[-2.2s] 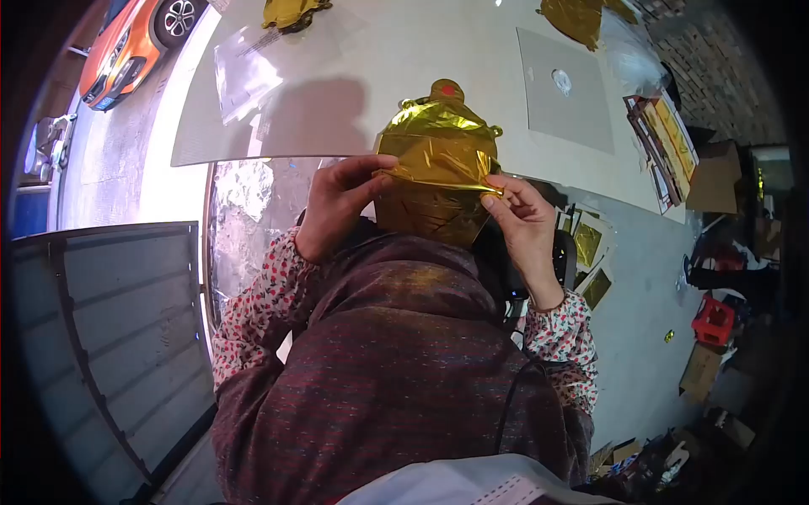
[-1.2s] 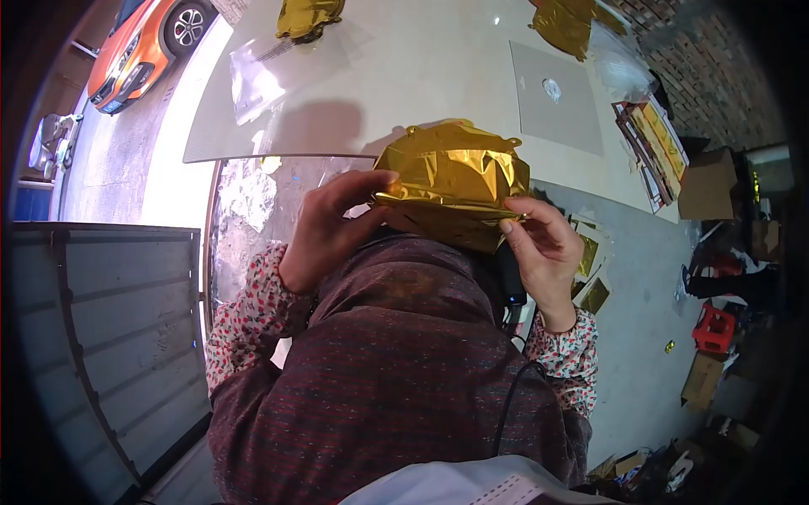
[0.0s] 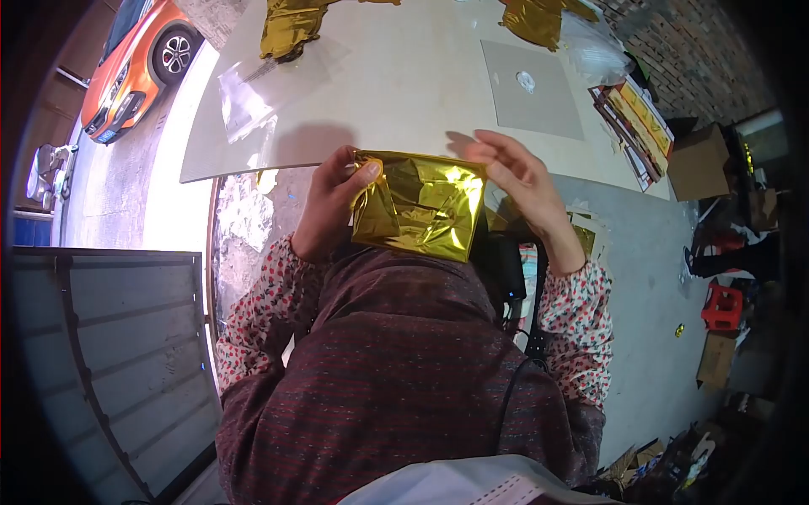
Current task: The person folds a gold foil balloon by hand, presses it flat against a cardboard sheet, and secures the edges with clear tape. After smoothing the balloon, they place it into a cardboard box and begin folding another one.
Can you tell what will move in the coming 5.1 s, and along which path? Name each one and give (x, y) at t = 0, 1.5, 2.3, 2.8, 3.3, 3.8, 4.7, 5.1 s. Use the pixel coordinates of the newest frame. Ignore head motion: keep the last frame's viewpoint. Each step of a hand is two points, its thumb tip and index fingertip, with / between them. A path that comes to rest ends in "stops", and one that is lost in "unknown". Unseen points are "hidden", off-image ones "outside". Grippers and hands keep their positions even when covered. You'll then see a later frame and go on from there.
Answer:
gold foil balloon: (418, 205) (375, 103) (368, 76) (365, 80) (384, 96) (364, 110) (367, 121) (372, 126)
left hand: (373, 166)/(376, 157) (273, 84)/(341, 86) (348, 94)/(360, 82) (352, 101)/(363, 89) (364, 106)/(387, 102) (304, 94)/(323, 95) (314, 140)/(339, 110) (314, 134)/(342, 92)
right hand: (483, 165)/(473, 137) (428, 89)/(417, 95) (445, 94)/(433, 94) (436, 106)/(426, 109) (434, 85)/(419, 93) (401, 89)/(397, 102) (406, 99)/(382, 107) (402, 110)/(378, 114)

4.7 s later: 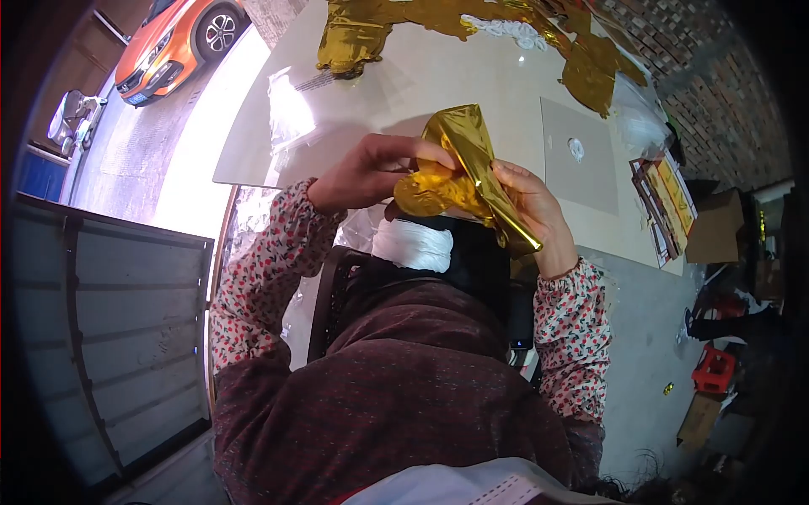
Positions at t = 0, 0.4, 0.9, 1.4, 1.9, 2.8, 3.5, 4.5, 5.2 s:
gold foil balloon: (468, 177) (474, 185) (478, 199) (466, 179) (477, 161) (484, 167) (492, 153) (585, 150) (587, 152)
left hand: (426, 185)/(452, 164) (431, 182)/(466, 155) (439, 214)/(450, 214) (450, 180)/(454, 170) (465, 150)/(459, 118) (462, 156)/(473, 154) (469, 144)/(475, 130) (574, 121)/(566, 130) (564, 180)/(578, 120)
right hand: (499, 163)/(476, 163) (494, 172)/(470, 169) (490, 182)/(466, 181) (488, 169)/(473, 171) (500, 156)/(481, 158) (518, 164)/(503, 168) (530, 183)/(523, 173) (610, 157)/(611, 158) (608, 161)/(612, 160)

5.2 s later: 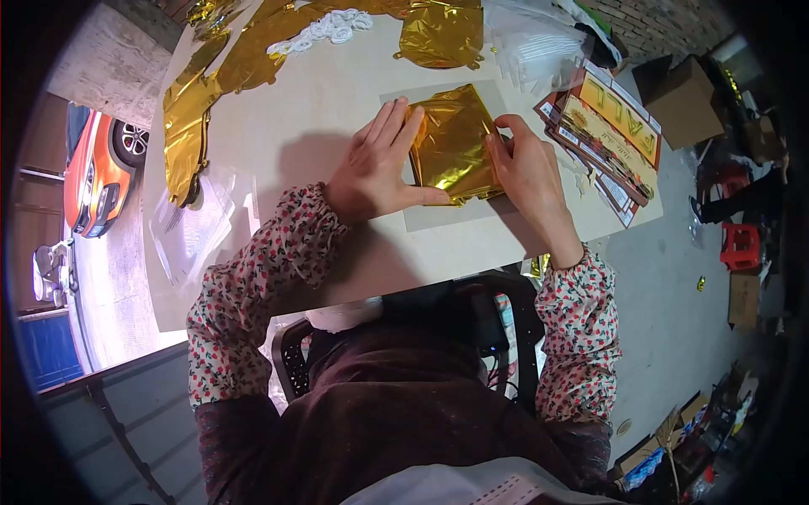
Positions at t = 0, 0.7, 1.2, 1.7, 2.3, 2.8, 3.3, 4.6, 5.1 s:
gold foil balloon: (454, 143) (332, 237) (334, 243) (325, 248) (328, 248) (332, 246) (338, 243) stops
grey cardboard sheet: (450, 157) (334, 246) (329, 255) (320, 260) (325, 258) (329, 256) (336, 250) (327, 256) (330, 254)
left hand: (435, 198)/(418, 110) (318, 275)/(273, 206) (282, 224)/(288, 213) (285, 226)/(288, 221) (278, 220)/(280, 220) (283, 212)/(288, 214) (300, 229)/(307, 228) (295, 223)/(302, 226) (300, 227)/(300, 207)
right hand: (492, 138)/(500, 128) (373, 233)/(376, 206) (369, 234)/(372, 208) (347, 242)/(340, 199) unknown

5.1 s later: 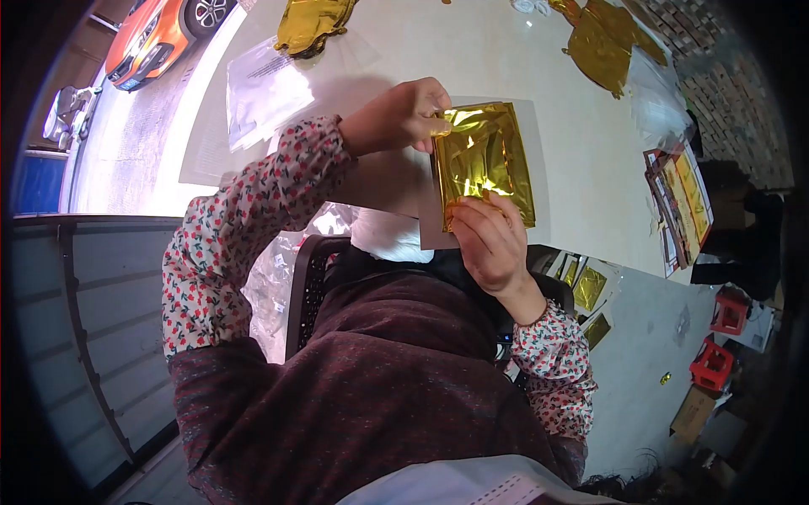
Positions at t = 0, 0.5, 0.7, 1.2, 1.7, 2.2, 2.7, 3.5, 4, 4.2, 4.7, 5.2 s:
gold foil balloon: (482, 164) (485, 160) (485, 162) (478, 169) (486, 167) (486, 167) (482, 163) (509, 158) (497, 174) (504, 173) (526, 155) (671, 155)
grey cardboard sheet: (482, 170) (488, 168) (490, 169) (482, 167) (491, 166) (492, 173) (486, 166) (482, 163) (480, 187) (470, 188) (495, 169) (584, 190)
left hand: (448, 133)/(446, 117) (450, 205)/(452, 130) (445, 207)/(451, 133) (446, 206)/(447, 129) (441, 208)/(446, 129) (439, 205)/(445, 127) (443, 211)/(444, 125) (440, 204)/(444, 121) (447, 179)/(451, 110) (428, 197)/(431, 131) (453, 181)/(452, 121) (544, 190)/(553, 144)
right hand: (459, 232)/(458, 225) (458, 231)/(456, 220) (476, 240)/(481, 223) (478, 135)/(486, 95) (546, 134)/(558, 104) (501, 268)/(516, 226) (482, 236)/(519, 226) (486, 227)/(529, 220) (506, 245)/(537, 227) (519, 245)/(544, 222) (522, 212)/(524, 180) (713, 200)/(715, 187)

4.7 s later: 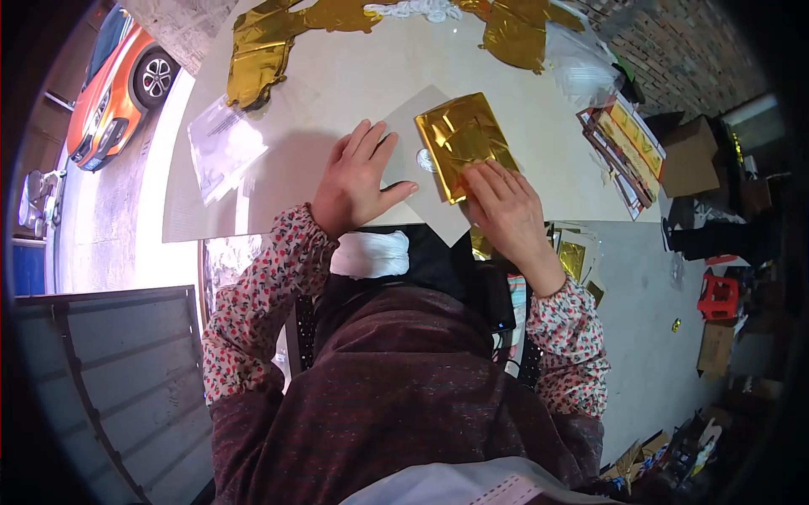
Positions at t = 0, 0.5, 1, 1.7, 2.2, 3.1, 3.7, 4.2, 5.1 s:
gold foil balloon: (464, 146) (595, 105) (509, 88) (359, 167) (399, 170) (396, 150) (397, 151) (391, 163) (382, 184)
grey cardboard sheet: (436, 163) (522, 160) (526, 161) (533, 164) (544, 161) (560, 164) stops
left hand: (407, 187)/(393, 136) (490, 174)/(487, 132) (324, 8)/(373, 3) (346, 130)/(352, 102) (420, 119)/(431, 119) (351, 244)/(348, 212) (373, 248)/(366, 223) (392, 269)/(391, 253) (382, 235)/(391, 208)
right hand: (475, 197)/(467, 168) (646, 129)/(645, 117) (603, 70)/(581, 53) (459, 148)/(465, 158) (510, 162)/(501, 137) (448, 233)/(453, 204) (443, 235)/(449, 203) (418, 238)/(398, 209) (462, 185)/(439, 173)

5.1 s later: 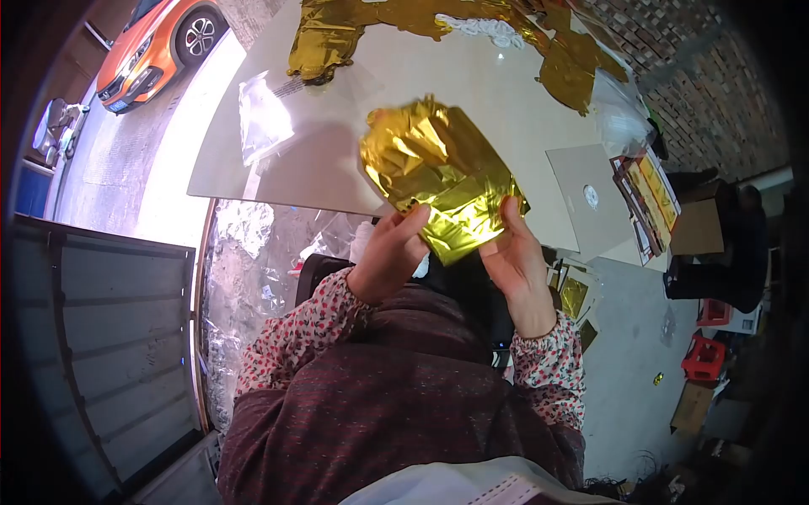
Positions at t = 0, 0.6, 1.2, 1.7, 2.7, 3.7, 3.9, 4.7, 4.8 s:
gold foil balloon: (444, 179) (448, 235) (445, 231) (444, 233) (460, 229) (459, 229) (460, 229) (465, 236) (465, 236)
left hand: (435, 224)/(446, 203) (431, 260)/(441, 255) (429, 251)/(440, 248) (428, 243)/(439, 248) (403, 229)/(427, 234) (422, 246)/(422, 244) stops
right hand: (513, 196)/(493, 182) (495, 253)/(496, 252) (492, 246)/(482, 250) (485, 245)/(478, 259) (503, 248)/(494, 245) (500, 252)/(491, 250) (500, 252)/(491, 251) (504, 259)/(494, 258) (503, 259)/(494, 258)

